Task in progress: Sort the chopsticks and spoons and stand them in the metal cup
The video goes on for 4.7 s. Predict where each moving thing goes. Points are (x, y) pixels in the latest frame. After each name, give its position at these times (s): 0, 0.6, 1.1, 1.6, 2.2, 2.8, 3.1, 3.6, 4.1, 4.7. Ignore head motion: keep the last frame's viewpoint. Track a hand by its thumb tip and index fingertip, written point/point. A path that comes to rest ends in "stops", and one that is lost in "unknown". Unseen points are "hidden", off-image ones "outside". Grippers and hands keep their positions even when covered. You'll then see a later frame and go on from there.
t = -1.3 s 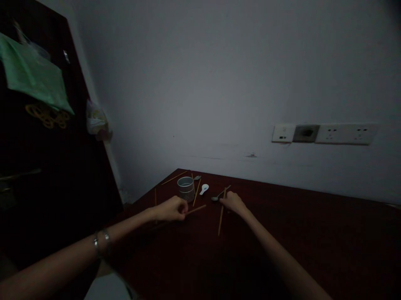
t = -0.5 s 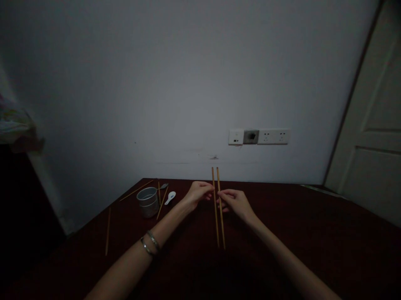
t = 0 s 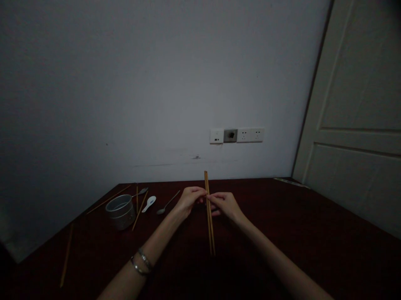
wooden chopstick: (208, 212) (211, 217) (207, 223) (202, 232) (198, 245) (197, 248) (197, 249) (197, 251) (192, 237) (192, 237)
wooden chopstick: (211, 212) (213, 217) (209, 223) (205, 232) (200, 245) (200, 248) (200, 249) (200, 250) (194, 236) (194, 236)
left hand: (207, 192)/(207, 194) (209, 197)/(209, 197) (208, 193)/(207, 197) (206, 201)/(202, 205) (204, 215)/(198, 222) (200, 219)/(196, 225) (201, 220)/(196, 222) (201, 221)/(196, 222) (190, 194)/(187, 200) (75, 218)/(70, 226)
right hand: (207, 196)/(206, 200) (207, 201)/(208, 205) (205, 205)/(206, 209) (202, 212)/(202, 216) (203, 224)/(208, 229) (198, 238)/(201, 240) (197, 239)/(201, 240) (196, 238)/(202, 242) (195, 219)/(204, 226) (169, 198)/(172, 204)

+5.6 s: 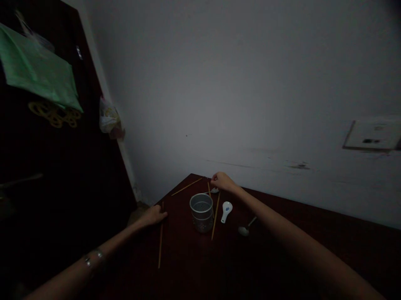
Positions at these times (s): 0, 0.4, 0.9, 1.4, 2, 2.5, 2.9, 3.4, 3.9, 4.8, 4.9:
wooden chopstick: (161, 235) (161, 235) (161, 234) (162, 233) (161, 221) (235, 216) outside outside outside outside outside
wooden chopstick: (187, 186) (187, 186) (185, 188) (193, 179) (235, 168) (347, 252) hidden outside outside outside outside
right hand: (213, 182)/(213, 184) (199, 183)/(197, 182) (193, 185)/(192, 186) (200, 178)/(198, 178) (253, 169)/(249, 168) (345, 223)/(325, 213) outside/(395, 274) outside outside/(381, 272) (381, 289)/(363, 275) (383, 290)/(363, 274)

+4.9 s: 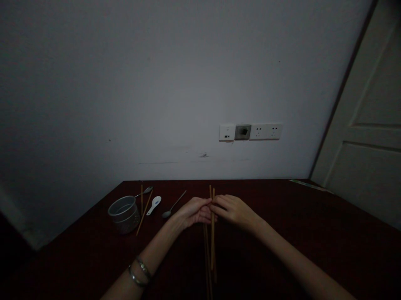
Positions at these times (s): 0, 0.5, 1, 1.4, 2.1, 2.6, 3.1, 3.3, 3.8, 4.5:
wooden chopstick: (212, 228) (212, 232) (211, 226) (214, 233) (215, 240) (216, 252) (217, 255) stops
wooden chopstick: (214, 233) (215, 232) (214, 226) (217, 233) (218, 241) (219, 252) (220, 254) stops
left hand: (214, 200)/(216, 209) (213, 203)/(215, 208) (212, 199)/(212, 203) (216, 206)/(214, 210) (216, 211)/(212, 218) (204, 201)/(203, 208) (201, 202)/(200, 209) (201, 201)/(201, 210) (199, 200)/(201, 211) (200, 204)/(201, 214)
right hand: (215, 212)/(211, 209) (217, 215)/(209, 210) (222, 210)/(218, 210) (215, 223)/(214, 230) (214, 230)/(216, 237) (214, 244)/(218, 249) (215, 248)/(220, 252) (215, 248)/(221, 253) stops

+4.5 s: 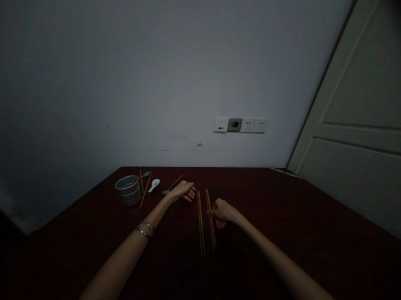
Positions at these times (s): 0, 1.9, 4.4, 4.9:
wooden chopstick: (209, 220) hidden (208, 205) (208, 205)
wooden chopstick: (212, 219) hidden (210, 204) (210, 204)
left hand: (195, 183)/(196, 191) (136, 178)/(135, 179) unknown
right hand: (207, 213)/(212, 219) (154, 176)/(155, 176) (145, 182)/(150, 179) (145, 182)/(150, 179)

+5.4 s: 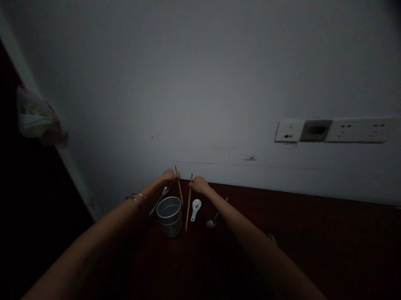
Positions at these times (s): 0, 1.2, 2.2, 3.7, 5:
wooden chopstick: hidden (325, 278) outside outside outside
wooden chopstick: (189, 203) (361, 298) outside outside outside
right hand: (190, 184)/(192, 184) (301, 216)/(300, 227) (295, 227)/(289, 232) (294, 262)/(304, 271) (296, 238)/(306, 258)

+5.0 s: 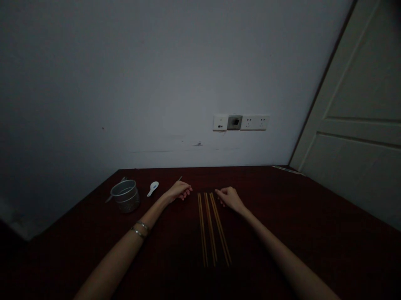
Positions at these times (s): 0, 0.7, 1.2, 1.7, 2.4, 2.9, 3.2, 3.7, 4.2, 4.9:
shiny metal spoon: (117, 188) (117, 188) (117, 188) (117, 188) (117, 190) (113, 181) (111, 175) (145, 142) (202, 158) (212, 167)
left hand: (192, 187)/(192, 191) (135, 146)/(140, 150) unknown
right hand: (215, 190)/(220, 200) (222, 190)/(224, 200) (222, 192)/(224, 201) stops

